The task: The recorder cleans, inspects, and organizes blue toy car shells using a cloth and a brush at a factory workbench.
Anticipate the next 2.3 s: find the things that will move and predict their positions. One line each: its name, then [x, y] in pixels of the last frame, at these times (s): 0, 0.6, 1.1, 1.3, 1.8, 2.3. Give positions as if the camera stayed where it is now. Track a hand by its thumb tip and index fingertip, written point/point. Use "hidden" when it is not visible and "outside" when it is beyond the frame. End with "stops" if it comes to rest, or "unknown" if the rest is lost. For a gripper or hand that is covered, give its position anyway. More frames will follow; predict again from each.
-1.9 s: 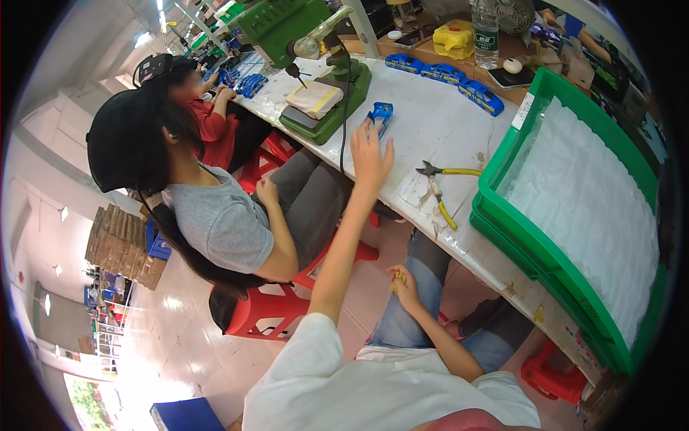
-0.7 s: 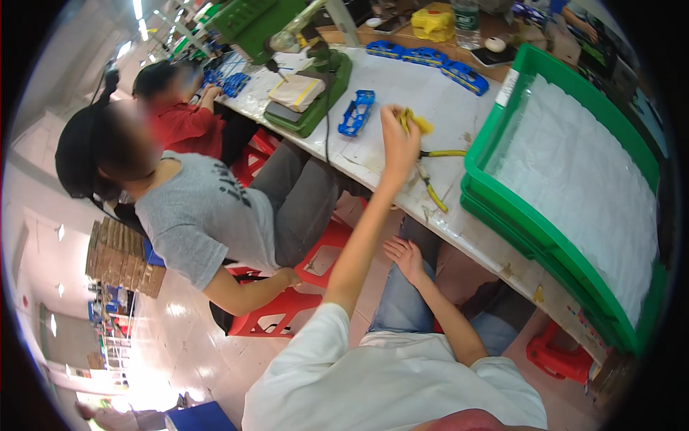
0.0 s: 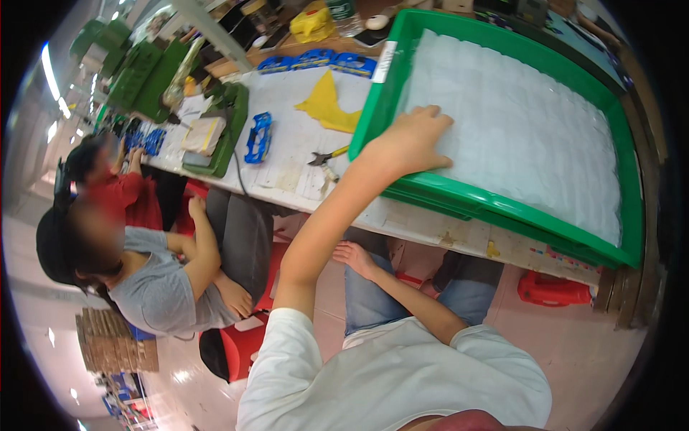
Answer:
left hand: [445, 159]/[448, 122] [443, 156]/[442, 130] [450, 147]/[440, 126] [452, 148]/[442, 127] [450, 145]/[439, 125] [437, 128]/[416, 76]
right hand: [347, 241]/[334, 243] [348, 313]/[342, 308] [553, 80]/[559, 71] [555, 93]/[566, 83] [550, 95]/[562, 93] [501, 111]/[503, 98]

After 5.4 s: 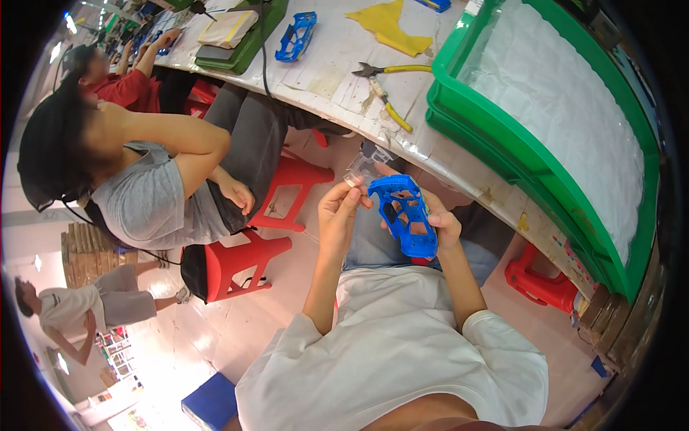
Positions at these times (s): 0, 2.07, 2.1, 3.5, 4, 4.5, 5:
blue toy car shell: [406, 215] [407, 231] [406, 232] [403, 239] [431, 224] [421, 224] [425, 230]
yellow cleaning cloth: [388, 26] [379, 142] [383, 149] [311, 158] [415, 158] [370, 140] [396, 43]
clear plastic car window insert: [364, 167] [375, 187] [374, 189] [364, 189] [407, 172] [390, 174] [396, 179]
left hand: [353, 191]/[360, 178] [352, 137]/[360, 138] [354, 142]/[364, 145] [292, 140]/[298, 137] [383, 149]/[399, 142] [367, 125]/[366, 116] [374, 32]/[364, 15]
right hand: [434, 218]/[386, 184] [439, 247]/[389, 210] [437, 249]/[388, 211] [433, 255]/[380, 220] [459, 242]/[418, 200] [449, 233]/[406, 200] [453, 238]/[412, 201]

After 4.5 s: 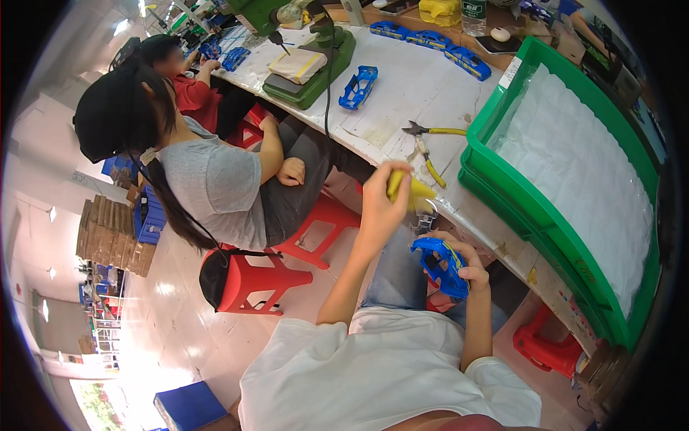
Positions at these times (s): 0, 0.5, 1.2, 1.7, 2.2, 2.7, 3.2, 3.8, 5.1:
blue toy car shell: [441, 266] [445, 271] [440, 241] [435, 182] stops
yellow cleaning cloth: [410, 189] [441, 106] stops
clear plastic car window insert: [422, 220] [426, 224] [408, 207] [420, 204] [435, 196] stops
left hand: [410, 175]/[409, 168] [425, 96]/[418, 79] [399, 216]/[399, 211] [410, 239]/[418, 228] [423, 232]/[435, 223] [426, 225]/[437, 217] [426, 225]/[433, 215] [429, 226]/[435, 218] [432, 217]/[436, 215]
right hand: [465, 275]/[432, 245] [467, 280]/[437, 246] [466, 242]/[430, 214] [456, 169]/[424, 160] [453, 170]/[423, 164] stops

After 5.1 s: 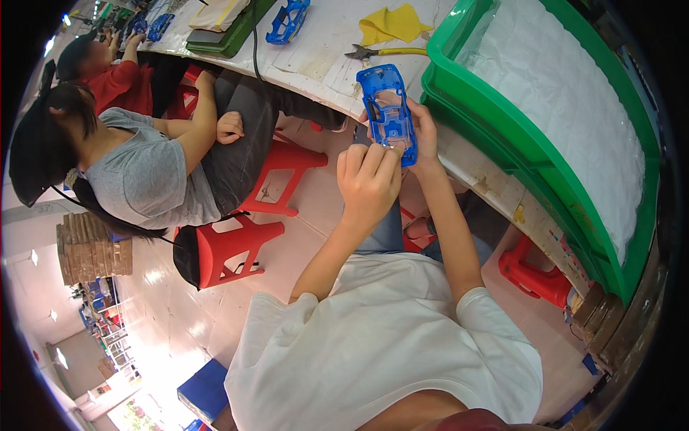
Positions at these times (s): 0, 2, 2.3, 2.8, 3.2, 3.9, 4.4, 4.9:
blue toy car shell: [388, 114] [390, 118] [390, 121] [373, 115] [386, 106] [386, 114] stops
clear plastic car window insert: [395, 127] [392, 121] [391, 122] [374, 111] [384, 103] stops
left hand: [395, 154]/[398, 151] [413, 156]/[398, 120] [420, 163]/[397, 120] [403, 155]/[384, 123] [408, 155]/[389, 118] [377, 111]/[365, 102] [375, 106]/[371, 111] [376, 105]/[368, 104]
right hand: [411, 97]/[373, 98] [411, 102]/[367, 96] [409, 109]/[375, 102] [376, 117]/[369, 107] [389, 106]/[380, 99] [387, 105]/[391, 102] stops

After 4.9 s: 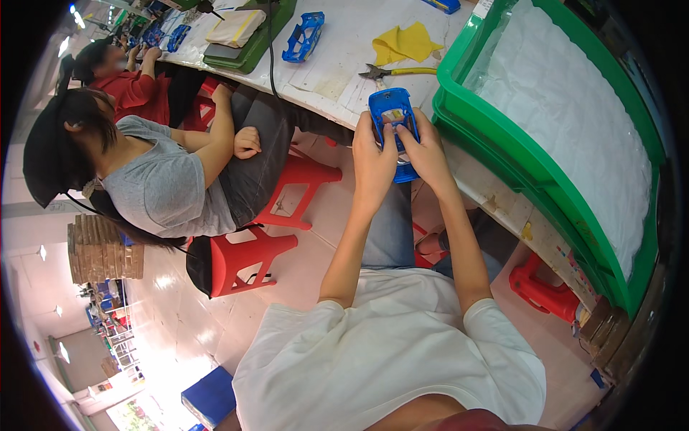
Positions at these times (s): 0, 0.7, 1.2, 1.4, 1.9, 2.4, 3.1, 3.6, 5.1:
blue toy car shell: [395, 134] [392, 131] [378, 125] [379, 124] [378, 124] [383, 123] [389, 130] stops
clear plastic car window insert: [394, 124] [391, 122] [380, 124] [381, 123] [379, 122] [383, 121] stops
left hand: [389, 124]/[383, 123] [387, 122]/[380, 124] [375, 122]/[369, 116] [381, 134]/[375, 123] [387, 134]/[377, 122] [385, 135]/[378, 125] [382, 126]/[379, 128] stops
right hand: [400, 124]/[406, 125] [398, 126]/[404, 123] [394, 135]/[390, 124] [393, 135]/[389, 121] [393, 136]/[392, 127] [394, 134]/[395, 129] [393, 125]/[390, 121] [394, 124]/[391, 123] [394, 124]/[390, 116]

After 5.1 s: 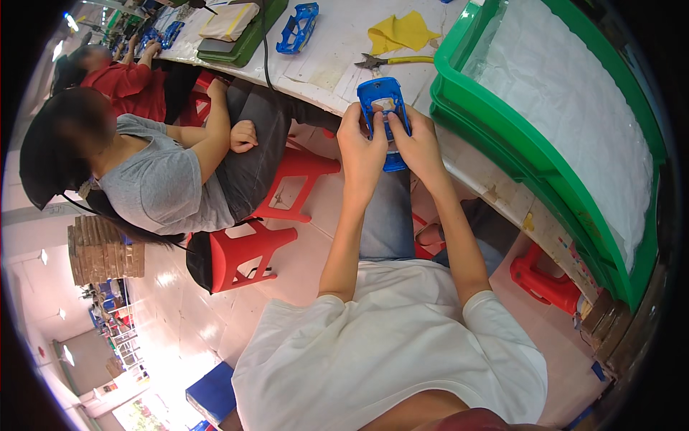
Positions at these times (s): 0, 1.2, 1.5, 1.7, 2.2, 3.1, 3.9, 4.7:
blue toy car shell: [385, 122] [388, 124] [388, 125] [388, 125] [372, 158] [361, 198] [359, 200] [350, 198]
clear plastic car window insert: [384, 112] [386, 114] [387, 115] [385, 114] [369, 148] [360, 193] [357, 193] [350, 191]
left hand: [378, 113]/[374, 115] [385, 117]/[380, 112] [387, 116]/[382, 116] [383, 118]/[381, 112] [371, 148]/[366, 141] [358, 194]/[355, 195] [360, 195]/[359, 192] [354, 192]/[352, 187]
right hand: [391, 114]/[387, 106] [391, 112]/[398, 120] [391, 112]/[397, 121] [389, 114]/[396, 123] [375, 150]/[374, 140] [364, 195]/[366, 194] [358, 188]/[365, 196] [357, 190]/[365, 185]

